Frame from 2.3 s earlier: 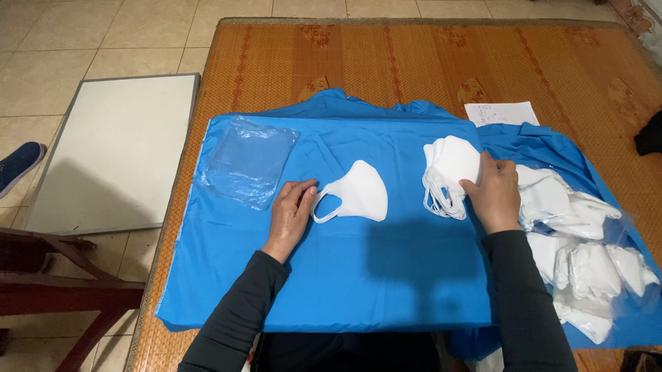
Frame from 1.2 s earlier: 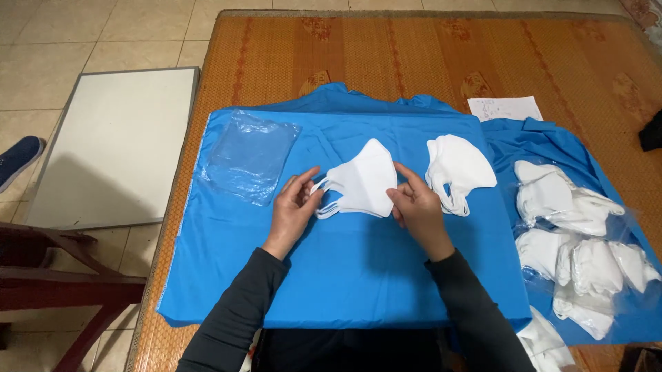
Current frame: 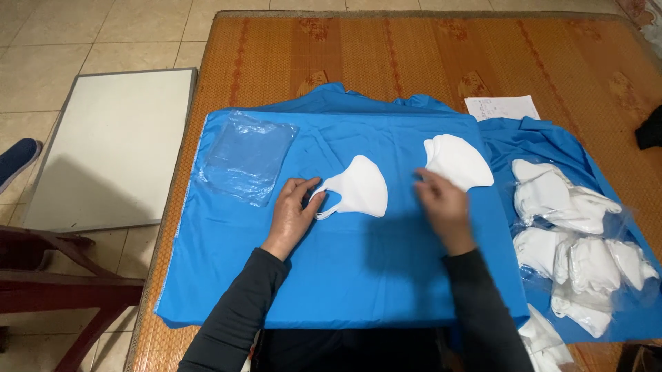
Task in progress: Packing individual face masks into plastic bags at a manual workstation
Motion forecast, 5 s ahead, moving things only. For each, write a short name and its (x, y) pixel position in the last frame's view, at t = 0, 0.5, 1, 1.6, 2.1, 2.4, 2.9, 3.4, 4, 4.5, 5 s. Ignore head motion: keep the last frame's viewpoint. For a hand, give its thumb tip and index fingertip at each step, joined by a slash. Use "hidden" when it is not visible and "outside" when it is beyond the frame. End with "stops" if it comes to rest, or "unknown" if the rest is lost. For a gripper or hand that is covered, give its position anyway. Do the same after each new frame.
white face mask: (461, 162) (461, 162) (460, 158) (425, 165) (367, 179) (362, 185) (359, 187) (361, 188) (361, 188) (361, 188) hidden
white face mask: hidden hidden hidden (460, 160) (460, 160) (460, 160) (460, 160) (460, 160) (457, 159) (455, 161) (360, 180)
left hand: (322, 196)/(318, 181) (314, 186)/(318, 179) (309, 183)/(319, 178) (330, 205)/(327, 177) (320, 197)/(315, 170) (316, 197)/(320, 179) (315, 201)/(320, 184) (317, 191)/(316, 180) (311, 186)/(315, 180) (314, 189)/(314, 179) (327, 209)/(318, 169)
right hand: (417, 184)/(415, 174) (467, 174)/(489, 150) (466, 177)/(486, 153) (453, 174)/(450, 171) (393, 193)/(398, 168) (388, 196)/(388, 176) (381, 200)/(374, 187) (435, 177)/(433, 165) (464, 175)/(485, 152) (479, 169)/(482, 164) (390, 195)/(389, 169)

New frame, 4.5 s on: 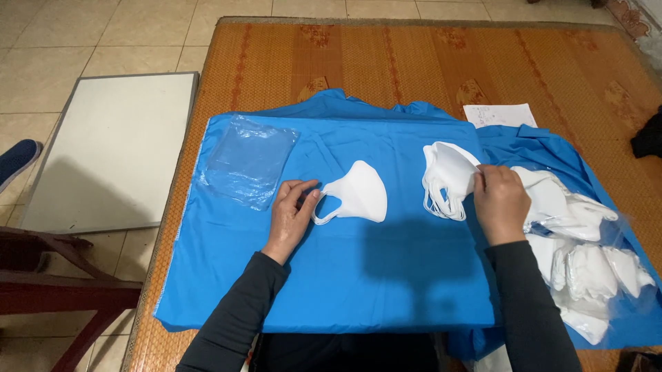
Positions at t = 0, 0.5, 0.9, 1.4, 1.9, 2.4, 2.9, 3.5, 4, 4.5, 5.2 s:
white face mask: (455, 166) (362, 184) (363, 187) (360, 190) (362, 191) (362, 191) (362, 191) (362, 191) hidden hidden hidden
white face mask: hidden (460, 166) (460, 166) (460, 166) (460, 166) (460, 166) (459, 163) (411, 175) (366, 184) (362, 190) (363, 191)
left hand: (316, 191)/(316, 182) (328, 211)/(320, 172) (318, 196)/(321, 180) (318, 202)/(320, 189) (319, 192)/(315, 182) (316, 189)/(316, 184) (315, 188)/(315, 183) (326, 202)/(323, 171) (320, 197)/(318, 174) (318, 201)/(322, 183) (322, 197)/(318, 180)
right hand: (478, 174)/(482, 169) (391, 198)/(390, 173) (388, 197)/(391, 174) (381, 202)/(375, 187) (412, 190)/(413, 181) (470, 179)/(488, 156) (472, 180)/(486, 158) (438, 182)/(436, 179) (391, 195)/(393, 174) (384, 198)/(378, 183) (404, 195)/(404, 180)

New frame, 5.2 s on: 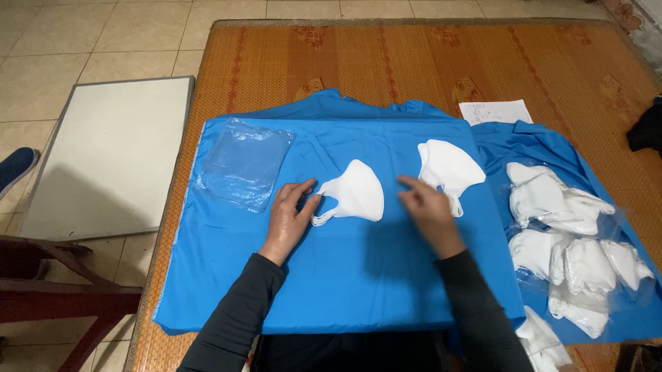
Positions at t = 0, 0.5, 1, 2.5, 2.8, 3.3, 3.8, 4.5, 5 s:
white face mask: (455, 165) (455, 165) (450, 161) (358, 188) stops
left hand: (318, 198)/(313, 181) (309, 189)/(308, 176) (309, 189)/(307, 174) (316, 201)/(319, 184) (316, 204)/(319, 189) (318, 196)/(313, 182) (308, 189)/(314, 183) stops
right hand: (400, 194)/(399, 179) (461, 178)/(478, 150) (460, 180)/(476, 153) (381, 198)/(381, 178) (376, 199)/(370, 187) (410, 188)/(405, 178) (460, 180)/(475, 150) (462, 182)/(477, 154) (468, 177)/(474, 167)

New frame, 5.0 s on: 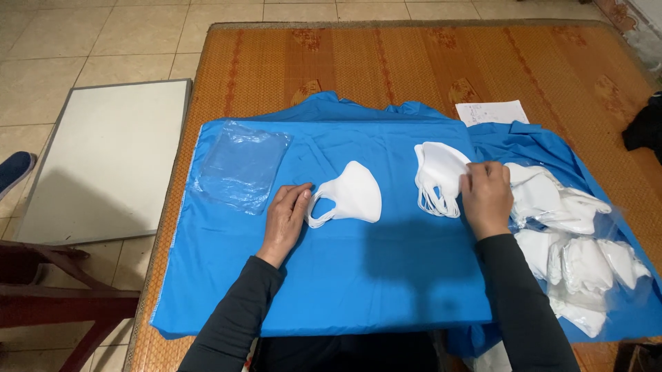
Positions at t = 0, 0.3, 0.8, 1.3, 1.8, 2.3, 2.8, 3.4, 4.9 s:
white face mask: (446, 166) (419, 174) (360, 182) (355, 191) (354, 191) (357, 192) (357, 192) (357, 192) hidden
white face mask: hidden (449, 164) (449, 164) (449, 164) (449, 164) (449, 164) (446, 163) (445, 167) (354, 190)
left hand: (307, 190)/(311, 183) (315, 196)/(313, 183) (317, 204)/(310, 173) (315, 203)/(316, 187) (315, 204)/(316, 189) (311, 192)/(310, 184) (310, 192)/(311, 184) (313, 195)/(308, 182) (314, 205)/(316, 187)
right hand: (465, 177)/(471, 167) (446, 179)/(445, 178) (387, 196)/(389, 168) (380, 200)/(378, 181) (378, 204)/(369, 191) (461, 174)/(467, 153) (456, 181)/(470, 153) (470, 170)/(472, 169) (375, 199)/(369, 187)

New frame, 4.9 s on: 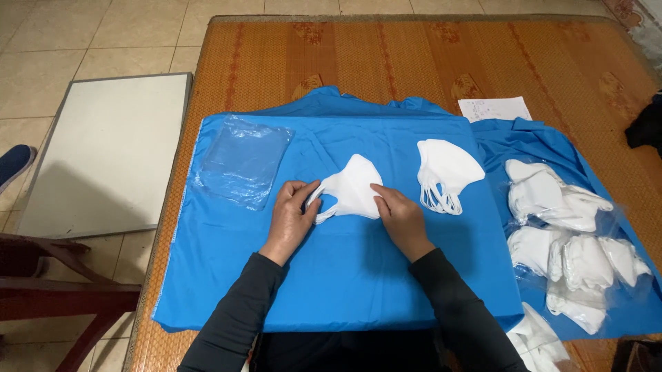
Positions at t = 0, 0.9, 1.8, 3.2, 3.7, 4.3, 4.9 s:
white face mask: (452, 164) (452, 164) (447, 159) (360, 178) (357, 186) stops
left hand: (316, 201)/(318, 183) (315, 189)/(312, 179) (305, 185)/(312, 175) (314, 195)/(309, 170) (316, 199)/(316, 183) (319, 198)/(313, 182) (301, 184)/(311, 176)
right hand: (377, 196)/(371, 183) (462, 173)/(469, 151) (463, 176)/(475, 148) (386, 191)/(391, 165) (381, 199)/(379, 181) (386, 198)/(381, 183) (456, 176)/(470, 142)

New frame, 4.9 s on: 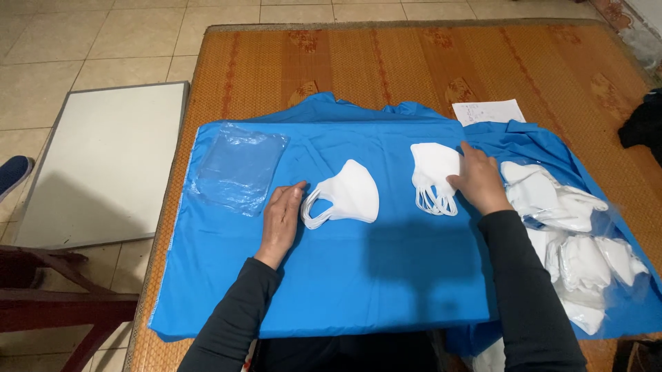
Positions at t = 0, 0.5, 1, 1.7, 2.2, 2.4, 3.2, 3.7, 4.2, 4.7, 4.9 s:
white face mask: (439, 165) (438, 163) (372, 190) (353, 188) (351, 191) (350, 192) (354, 191) (354, 191) (354, 191) hidden hidden
white face mask: hidden hidden (442, 165) (442, 165) (442, 165) (442, 165) (442, 165) (438, 164) (433, 165) (351, 183) (355, 180)
left hand: (296, 189)/(306, 181) (302, 192)/(306, 182) (313, 219)/(318, 178) (312, 202)/(313, 184) (311, 205)/(314, 189) (310, 204)/(314, 191) (309, 193)/(304, 182) (309, 192)/(305, 183) (314, 198)/(306, 183) (321, 214)/(313, 176) (310, 198)/(302, 172)
right hand: (450, 179)/(463, 144) (456, 171)/(462, 154) (399, 184)/(396, 174) (377, 193)/(378, 174) (371, 195)/(367, 183) (374, 196)/(367, 187) (451, 175)/(463, 146) (451, 178)/(463, 150) (454, 166)/(456, 161) (383, 190)/(380, 168) (383, 188)/(385, 165)

